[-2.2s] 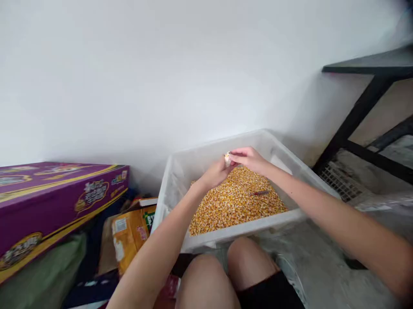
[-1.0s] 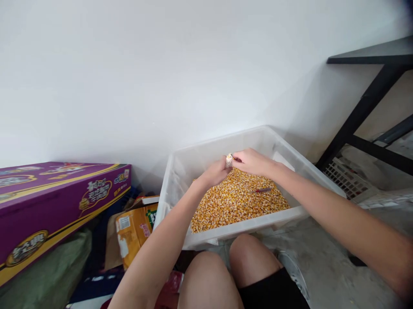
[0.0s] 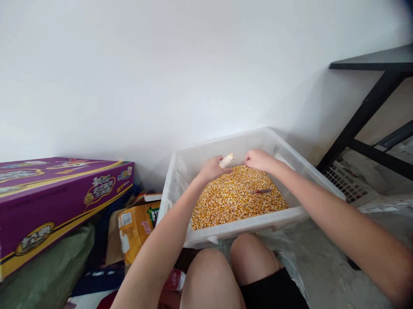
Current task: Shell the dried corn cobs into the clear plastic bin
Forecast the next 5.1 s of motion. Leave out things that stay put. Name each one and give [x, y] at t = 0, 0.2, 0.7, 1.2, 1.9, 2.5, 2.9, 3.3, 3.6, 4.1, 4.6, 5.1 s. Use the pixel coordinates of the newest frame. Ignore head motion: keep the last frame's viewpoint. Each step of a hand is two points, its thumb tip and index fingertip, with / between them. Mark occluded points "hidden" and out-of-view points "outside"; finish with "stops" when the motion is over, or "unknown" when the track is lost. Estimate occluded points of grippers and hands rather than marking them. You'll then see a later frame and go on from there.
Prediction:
partly shelled pale corn cob: [224, 163] [236, 167] [234, 177] [237, 173] [241, 166] [237, 165] [237, 168] [238, 171] [239, 170] [240, 169] [239, 172] [235, 171]
left hand: [232, 170]/[226, 166] [230, 173]/[234, 170] [232, 188]/[229, 184] unknown
right hand: [243, 163]/[246, 163] [240, 178]/[235, 170] [237, 178]/[238, 177] [240, 185]/[242, 181] [243, 175]/[246, 173] [236, 171]/[240, 171] [228, 164]/[234, 172] [230, 165]/[233, 174] [229, 159]/[230, 170] [232, 161]/[229, 167] [229, 170]/[227, 166] [234, 178]/[227, 166]

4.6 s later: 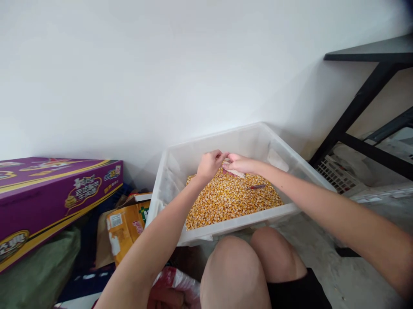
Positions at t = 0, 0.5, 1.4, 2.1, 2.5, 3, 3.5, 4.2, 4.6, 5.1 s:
partly shelled pale corn cob: [232, 169] [229, 168] [229, 165] [236, 164] [236, 162] [234, 162] [234, 161] [227, 157] [231, 158] [230, 156]
left hand: [227, 154]/[224, 162] [225, 158]/[222, 164] [220, 175]/[218, 166] [229, 157]/[231, 160] [229, 154]/[227, 154] [225, 153]/[225, 154] [227, 161]/[222, 165] [224, 151]/[221, 163] [223, 148]/[222, 159] [221, 155]/[222, 162]
right hand: [222, 168]/[219, 163] [227, 176]/[220, 163] [233, 170]/[228, 162] [227, 151]/[225, 165] [228, 146]/[229, 162] [227, 158]/[225, 159] [229, 161]/[226, 159] [224, 161]/[219, 153] [225, 157]/[219, 151] [223, 162]/[222, 148]

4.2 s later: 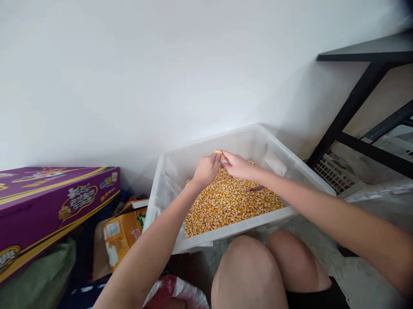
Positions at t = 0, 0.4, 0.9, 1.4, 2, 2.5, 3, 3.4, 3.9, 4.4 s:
right hand: [221, 165]/[216, 156] [222, 161]/[216, 155] [220, 166]/[220, 151] [218, 164]/[216, 153] [222, 153]/[216, 150] [225, 156]/[217, 148] [221, 155]/[218, 148] [223, 155]/[220, 150] [222, 159]/[218, 158] [224, 163]/[219, 158]

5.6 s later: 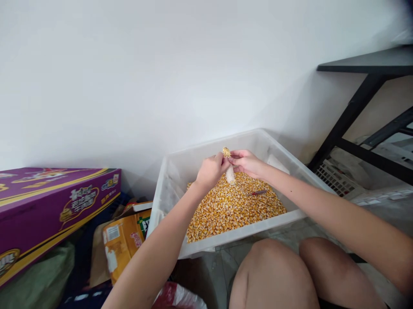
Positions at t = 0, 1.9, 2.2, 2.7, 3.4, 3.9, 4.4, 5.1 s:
partly shelled pale corn cob: [228, 166] [225, 163] [231, 169] [232, 169] [235, 177] [231, 174] [230, 183] [220, 180]
left hand: [227, 160]/[224, 165] [223, 151]/[223, 161] [225, 152]/[225, 162] [227, 154]/[226, 163] [229, 161]/[231, 169] [226, 160]/[226, 170] [228, 163]/[227, 177] [222, 161]/[217, 174]

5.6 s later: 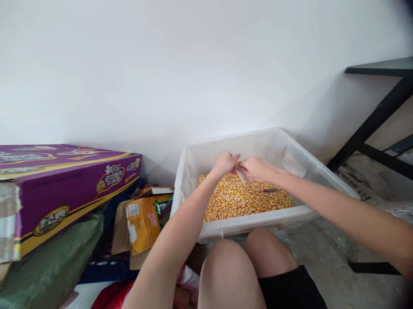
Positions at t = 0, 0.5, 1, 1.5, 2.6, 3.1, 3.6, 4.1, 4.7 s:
partly shelled pale corn cob: [240, 173] [234, 165] [242, 165] [242, 158] [242, 160] [244, 158] [242, 158] [242, 159] [246, 160]
left hand: [241, 153]/[237, 165] [227, 149]/[228, 158] [240, 148]/[236, 156] [239, 151]/[238, 154] [241, 154]/[238, 163] [240, 152]/[240, 160] [240, 152]/[239, 156] [238, 152]/[238, 160] [245, 150]/[238, 159]
right hand: [239, 168]/[242, 172] [252, 157]/[251, 161] [238, 161]/[237, 165] [239, 157]/[238, 160] [237, 164]/[242, 161] [240, 161]/[242, 160] [236, 162]/[239, 160] [238, 163]/[239, 161] [242, 161]/[241, 161]

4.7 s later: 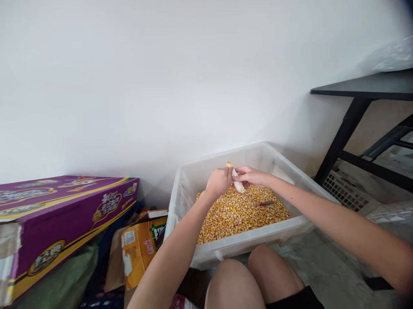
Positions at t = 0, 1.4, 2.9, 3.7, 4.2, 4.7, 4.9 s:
partly shelled pale corn cob: [236, 178] [236, 177] [239, 183] [244, 186] [240, 186] stops
left hand: [233, 168]/[230, 177] [235, 168]/[234, 179] [234, 173]/[234, 183] [242, 176]/[242, 187] [236, 175]/[239, 188] stops
right hand: [231, 180]/[232, 179] [234, 179]/[231, 178] [237, 182]/[235, 181] [240, 187]/[241, 189] [237, 187]/[236, 188] [234, 194]/[232, 189] [237, 190]/[233, 188]

